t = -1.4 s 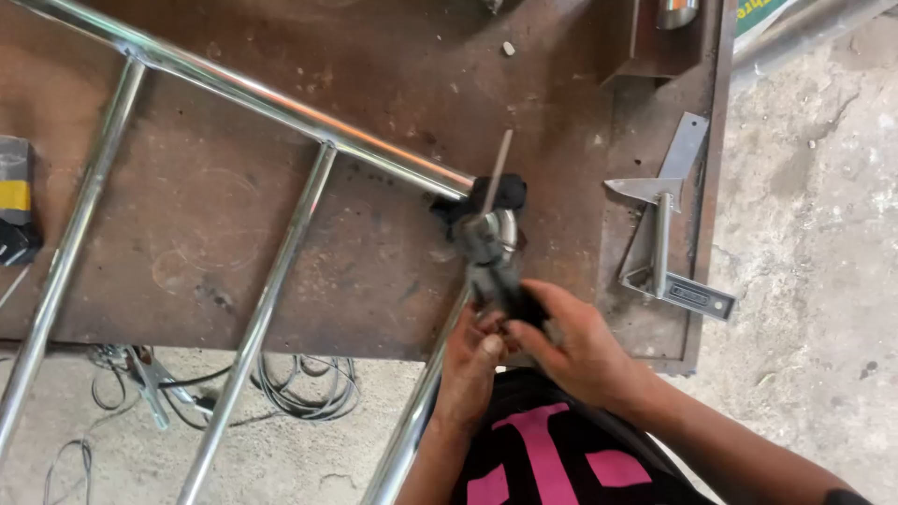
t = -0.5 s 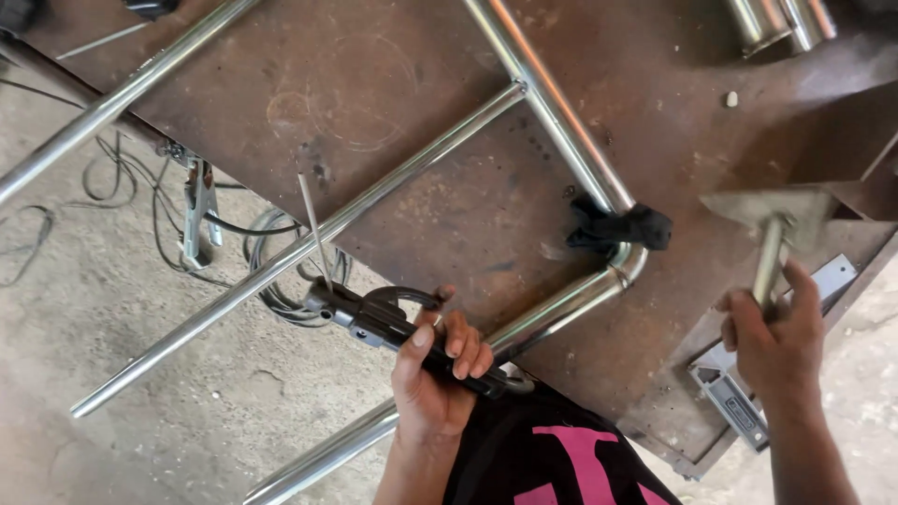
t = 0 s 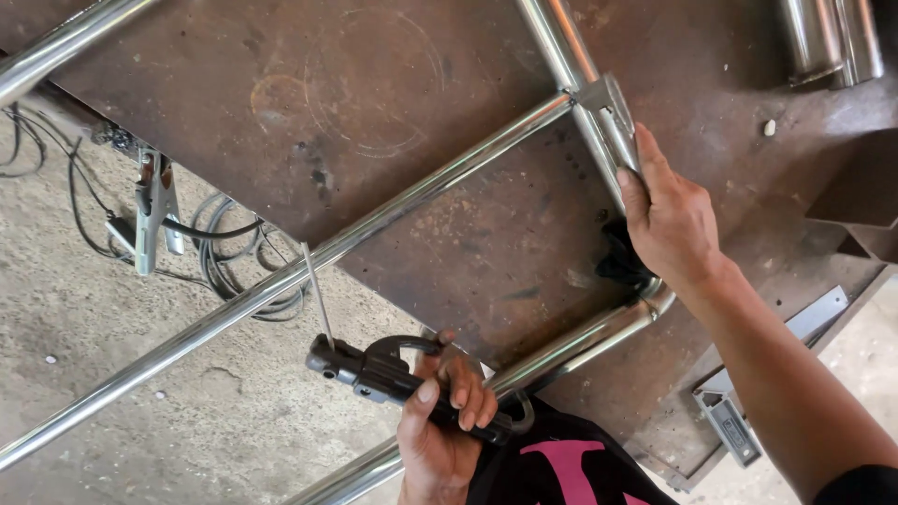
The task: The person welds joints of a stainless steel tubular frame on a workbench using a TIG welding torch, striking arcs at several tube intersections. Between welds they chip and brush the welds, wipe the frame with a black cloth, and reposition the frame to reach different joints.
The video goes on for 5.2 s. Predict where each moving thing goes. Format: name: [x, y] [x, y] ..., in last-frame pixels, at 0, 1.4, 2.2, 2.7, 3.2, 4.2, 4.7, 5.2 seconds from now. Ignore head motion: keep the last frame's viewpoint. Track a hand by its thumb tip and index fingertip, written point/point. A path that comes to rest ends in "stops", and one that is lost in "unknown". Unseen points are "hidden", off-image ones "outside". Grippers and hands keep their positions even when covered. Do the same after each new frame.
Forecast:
black welding electrode holder: [400, 384] [408, 380] [404, 374] [412, 373] [442, 386] [503, 447] [478, 487] outside
steel chipping hammer: [616, 133] [623, 129] [603, 83] [620, 100] [592, 154] [713, 160] stops
metal try square: [721, 396] [721, 396] [721, 396] [721, 396] [721, 396] [710, 384] [714, 375] [696, 276]
left hand: [430, 382]/[449, 330] [437, 375]/[455, 331] [433, 369]/[448, 329] [444, 370]/[457, 332] [475, 383]/[481, 343] [538, 447]/[541, 399] [525, 487]/[517, 427] [430, 503]/[443, 444]
right hand: [626, 178]/[644, 126] [629, 170]/[648, 118] [629, 115]/[629, 62] [650, 136]/[647, 87] [619, 178]/[618, 136] [698, 420]/[718, 395] [714, 412]/[729, 394] [707, 316]/[699, 296]

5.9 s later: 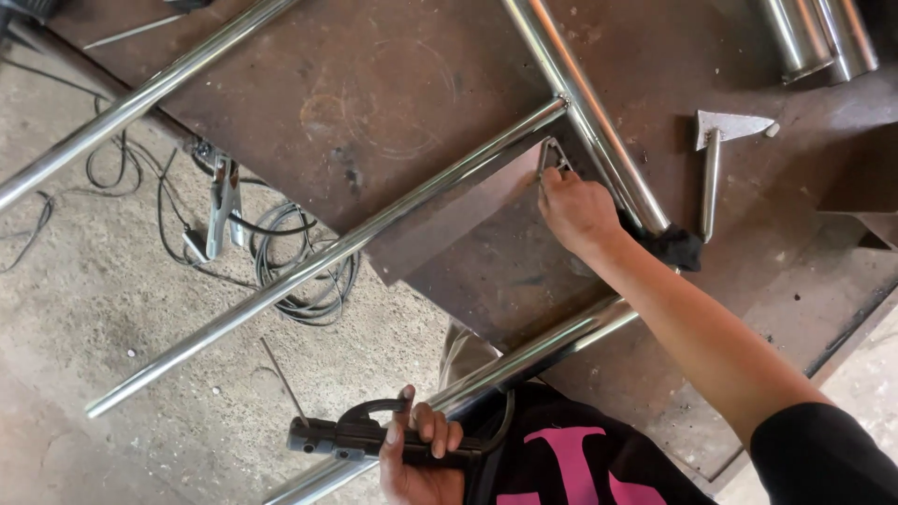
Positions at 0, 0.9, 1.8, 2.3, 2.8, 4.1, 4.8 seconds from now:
black welding electrode holder: [373, 440] [395, 385] [399, 364] [403, 374] [454, 404] [766, 191] [581, 194]
metal try square: [526, 168] [534, 145] [531, 149] [538, 135] [755, 314] [772, 340] [772, 340]
left hand: [392, 427]/[408, 389] [415, 376]/[432, 342] [420, 354]/[432, 325] [426, 362]/[436, 335] [481, 399]/[487, 371] [637, 194]/[691, 195] [530, 196]/[533, 191]
right hand: [543, 191]/[554, 188] [557, 174]/[568, 169] [562, 172]/[571, 167] [573, 153]/[586, 156] [749, 324]/[739, 328] [753, 279]/[759, 181] [602, 248]/[610, 184]

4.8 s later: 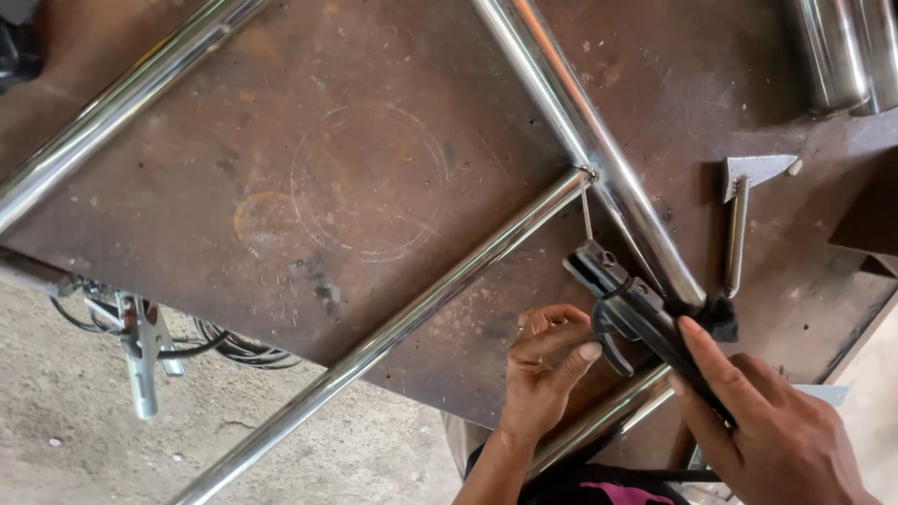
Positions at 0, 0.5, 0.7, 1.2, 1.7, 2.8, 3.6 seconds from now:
black welding electrode holder: [648, 323] [647, 321] [643, 319] [636, 309] [645, 310] [651, 306] [648, 298]
left hand: [601, 352]/[599, 339] [592, 340]/[582, 300] [587, 335]/[560, 287] [582, 330]/[562, 288] [509, 319]/[463, 306] [379, 366]/[327, 398] [375, 362]/[326, 393]
right hand: [687, 397]/[693, 322] [682, 390]/[694, 318] [675, 388]/[688, 315] [670, 381]/[682, 310] [675, 378]/[693, 312] [682, 372]/[695, 308] [677, 359]/[693, 296]

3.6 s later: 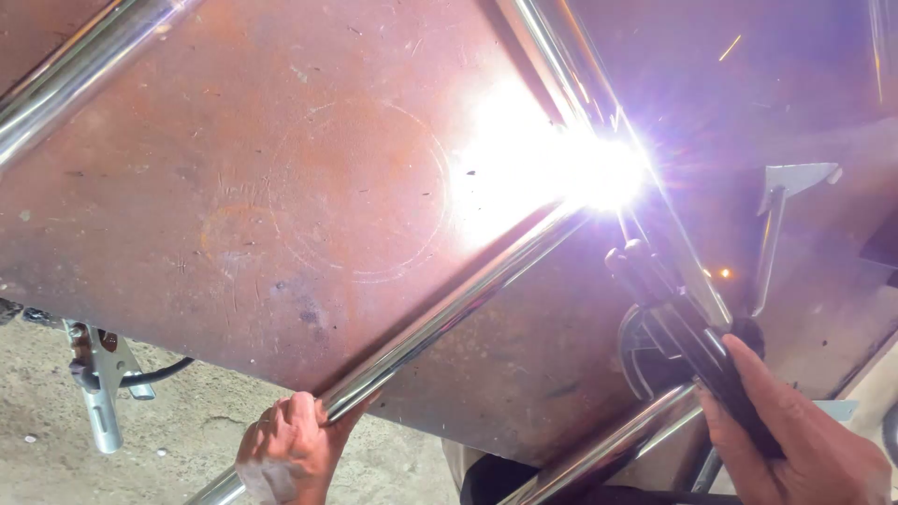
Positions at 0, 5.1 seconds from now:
black welding electrode holder: [685, 338] [714, 343]
right hand: [716, 411]/[740, 342] [743, 413]/[762, 346]

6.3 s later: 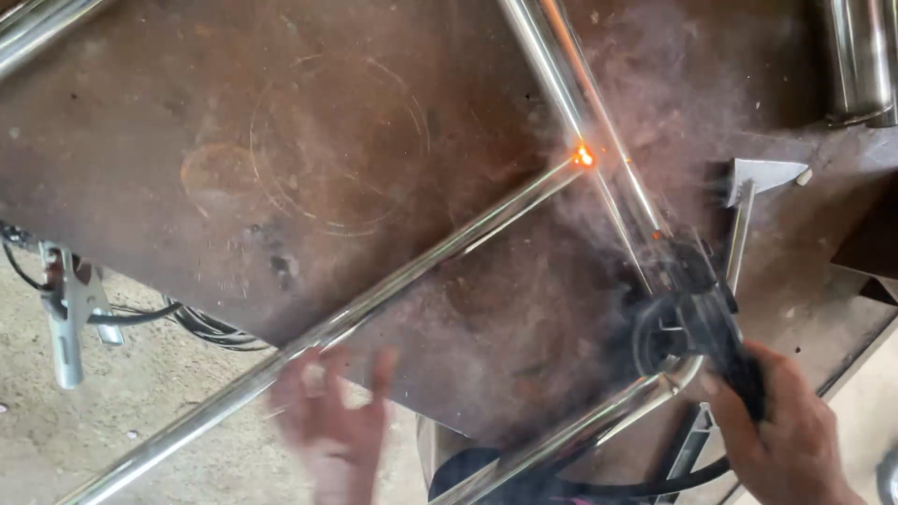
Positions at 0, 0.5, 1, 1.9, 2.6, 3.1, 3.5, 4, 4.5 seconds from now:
black welding electrode holder: [706, 320] [661, 306] [653, 303] [656, 310] [655, 311] [652, 309] [651, 306] [661, 314] [855, 444]
left hand: [392, 351]/[354, 350] [611, 357]/[615, 347] [603, 347]/[605, 340] [608, 350]/[613, 340] [606, 348]/[612, 335] [608, 347]/[612, 339] [606, 348]/[609, 330] [613, 349]/[611, 339] [617, 354]/[608, 340]
right hand: [715, 391]/[748, 351] [658, 343]/[682, 319] [654, 342]/[677, 318] [654, 341]/[679, 318] [652, 341]/[673, 317] [653, 341]/[673, 318] [652, 343]/[665, 317] [661, 349]/[689, 325] [816, 502]/[812, 486]

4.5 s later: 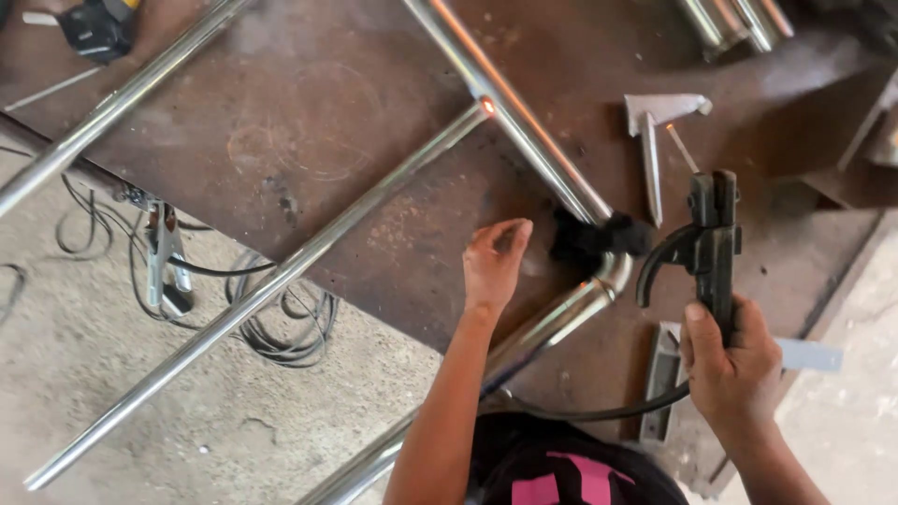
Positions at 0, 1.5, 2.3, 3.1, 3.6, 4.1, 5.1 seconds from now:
black welding electrode holder: [714, 252] [709, 473] outside outside outside outside outside
left hand: [529, 232]/[525, 226] [429, 293]/[420, 296] outside outside outside [129, 453]/[128, 448] [358, 454]/[365, 414]
right hand: [693, 311]/[697, 306] outside outside outside outside outside outside

